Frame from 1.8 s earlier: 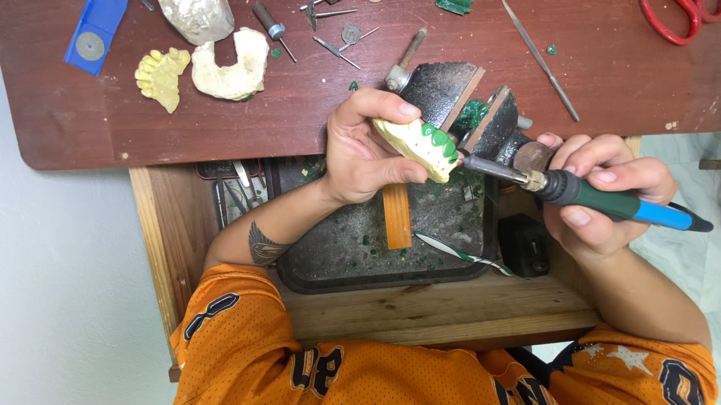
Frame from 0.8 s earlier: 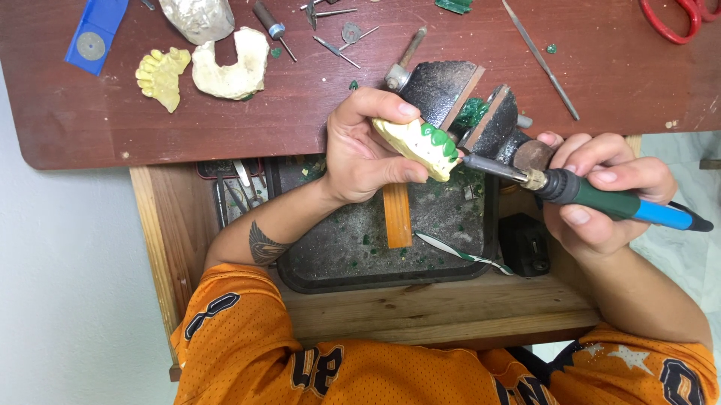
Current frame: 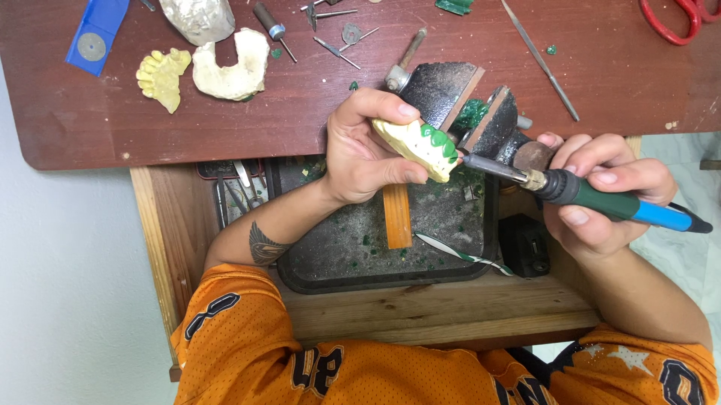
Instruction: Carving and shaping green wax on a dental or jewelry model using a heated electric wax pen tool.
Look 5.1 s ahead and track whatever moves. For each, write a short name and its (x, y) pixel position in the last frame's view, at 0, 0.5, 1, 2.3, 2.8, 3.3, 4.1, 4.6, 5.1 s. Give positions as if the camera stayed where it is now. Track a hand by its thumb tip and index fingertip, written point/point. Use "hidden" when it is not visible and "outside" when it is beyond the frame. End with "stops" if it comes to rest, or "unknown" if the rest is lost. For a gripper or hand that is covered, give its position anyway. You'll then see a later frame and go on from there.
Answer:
yellow dental model with green wax teeth: (420, 146) (421, 146) (419, 146) (413, 142) (411, 128) (407, 165) (415, 168) stops
green and blue electric wax pen: (584, 195) (584, 195) (584, 194) (606, 167) (602, 166) (602, 164) (577, 200) stops
left hand: (422, 179)/(403, 119) (421, 178)/(402, 118) (420, 178)/(403, 117) (398, 151)/(407, 100) (418, 180)/(393, 84) (385, 219)/(406, 118) (395, 213)/(431, 130) stops
right hand: (565, 212)/(605, 182) (566, 213)/(605, 185) (565, 213)/(603, 185) (602, 176)/(629, 153) (599, 172)/(625, 150) (600, 170)/(625, 148) (557, 220)/(586, 190) stops

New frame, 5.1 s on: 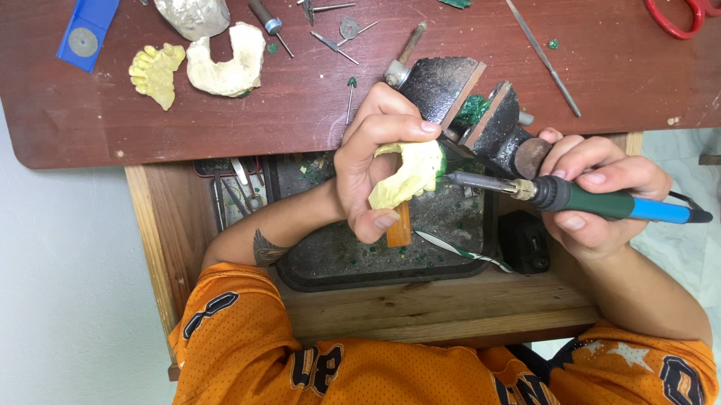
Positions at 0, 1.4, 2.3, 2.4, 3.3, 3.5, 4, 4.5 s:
yellow dental model with green wax teeth: (416, 169) (414, 169) (416, 169) (418, 169) (435, 174) stops
green and blue electric wax pen: (578, 199) (577, 199) (580, 195) (581, 196) (595, 201) stops
left hand: (394, 218)/(433, 131) (393, 218)/(430, 130) (395, 216)/(431, 129) (395, 216)/(432, 129) (442, 211)/(432, 159) stops
right hand: (558, 218)/(590, 188) (556, 221)/(588, 191) (562, 214)/(594, 183) (563, 216)/(595, 184) (582, 222)/(613, 190) stops

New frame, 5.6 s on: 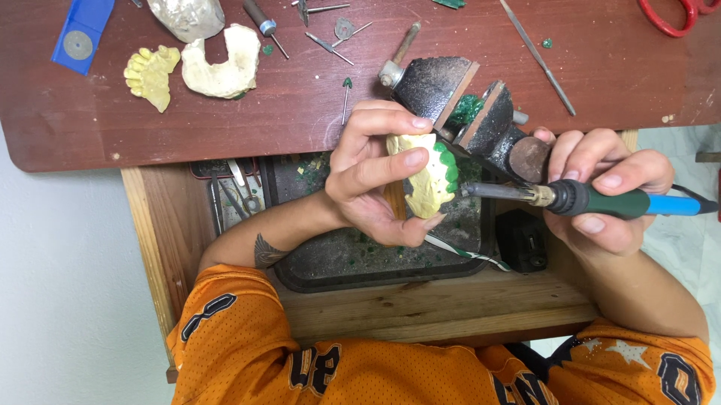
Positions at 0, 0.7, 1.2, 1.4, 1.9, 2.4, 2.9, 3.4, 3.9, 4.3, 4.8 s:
yellow dental model with green wax teeth: (428, 174) (428, 174) (427, 175) (428, 175) (427, 174) (428, 175) (421, 166) (430, 156) stops
green and blue electric wax pen: (593, 199) (588, 199) (587, 200) (588, 199) (588, 198) (601, 192) (617, 172) (609, 161) (606, 158) (606, 180) (591, 191)
left hand: (434, 210)/(425, 161) (433, 207)/(429, 162) (434, 208)/(430, 163) (434, 207)/(429, 164) (433, 206)/(427, 162) (436, 206)/(427, 164) (438, 187)/(401, 156) (441, 177)/(412, 145) (441, 183)/(419, 134) (439, 188)/(414, 130) (441, 190)/(414, 130)
right hand: (580, 222)/(611, 190) (574, 221)/(608, 191) (572, 221)/(607, 190) (573, 220)/(606, 191) (575, 220)/(605, 191) (592, 215)/(619, 182) (612, 185)/(636, 155) (602, 168)/(629, 144) (601, 166)/(628, 144) (593, 194)/(622, 161) (576, 210)/(610, 177)

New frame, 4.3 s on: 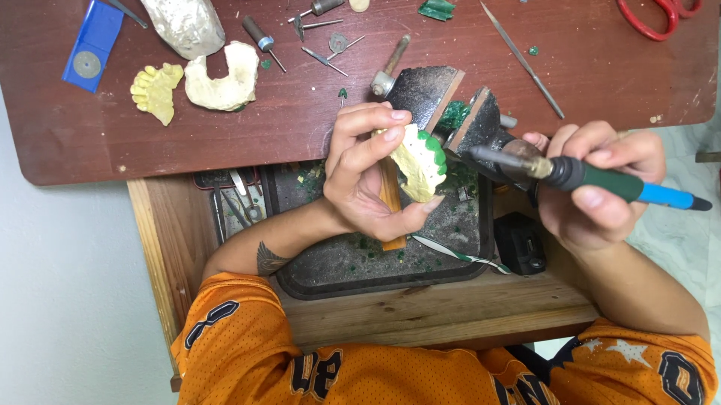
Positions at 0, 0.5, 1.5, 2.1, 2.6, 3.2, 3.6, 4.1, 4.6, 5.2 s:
yellow dental model with green wax teeth: (418, 161) (418, 160) (419, 160) (419, 159) (418, 160) (417, 161) (419, 161) (386, 178) (394, 164) (395, 165)
green and blue electric wax pen: (590, 179) (577, 190) (578, 190) (578, 189) (577, 190) (578, 189) (581, 187) (595, 171) (588, 163) (587, 165)
left hand: (432, 190)/(403, 136) (433, 193)/(403, 135) (433, 191)/(403, 136) (434, 191)/(403, 135) (432, 192)/(403, 135) (432, 192)/(402, 137) (431, 193)/(401, 135) (366, 200)/(402, 137) (389, 196)/(402, 161) (384, 193)/(402, 161)
right hand: (579, 193)/(605, 160) (564, 208)/(594, 176) (564, 208)/(594, 178) (565, 208)/(593, 177) (565, 208)/(593, 177) (566, 207)/(594, 176) (567, 206)/(595, 175) (586, 185)/(607, 155) (581, 172)/(608, 148) (583, 174)/(608, 150)

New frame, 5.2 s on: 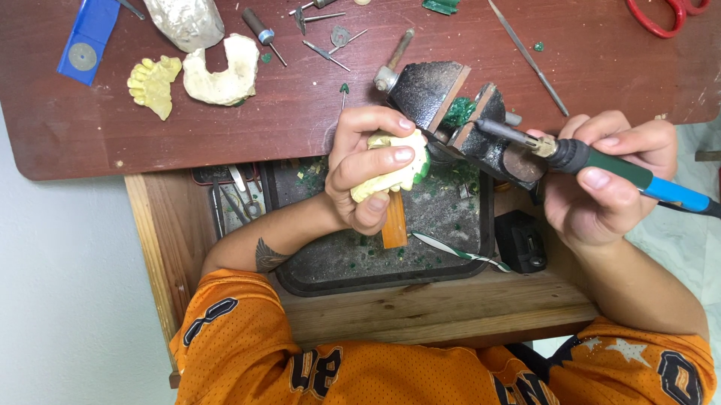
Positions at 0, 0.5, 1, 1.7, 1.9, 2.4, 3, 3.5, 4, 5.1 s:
green and blue electric wax pen: (593, 164) (564, 195) stops
right hand: (588, 173)/(614, 149) (540, 213)/(575, 182) stops

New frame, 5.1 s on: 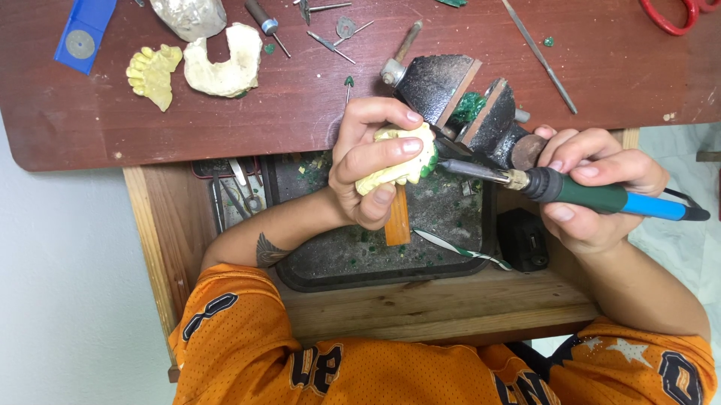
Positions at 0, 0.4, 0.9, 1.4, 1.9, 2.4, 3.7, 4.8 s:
yellow dental model with green wax teeth: (403, 159) (402, 160) (396, 177) (399, 179) (405, 179) (406, 174) (401, 181) (409, 184)
green and blue electric wax pen: (571, 191) (582, 187) (591, 181) (591, 180) (590, 181) (601, 179) stops
left hand: (394, 181)/(412, 147) (393, 184)/(413, 148) (402, 218)/(405, 182) (411, 219)/(405, 189) (419, 201)/(407, 197) (435, 203)/(376, 192) (412, 224)/(374, 174) (437, 198)/(396, 205)
right hand: (546, 209)/(586, 181) (566, 209)/(600, 174) (587, 200)/(605, 165) (589, 201)/(605, 164) (587, 200)/(603, 165) (607, 198)/(610, 162) stops

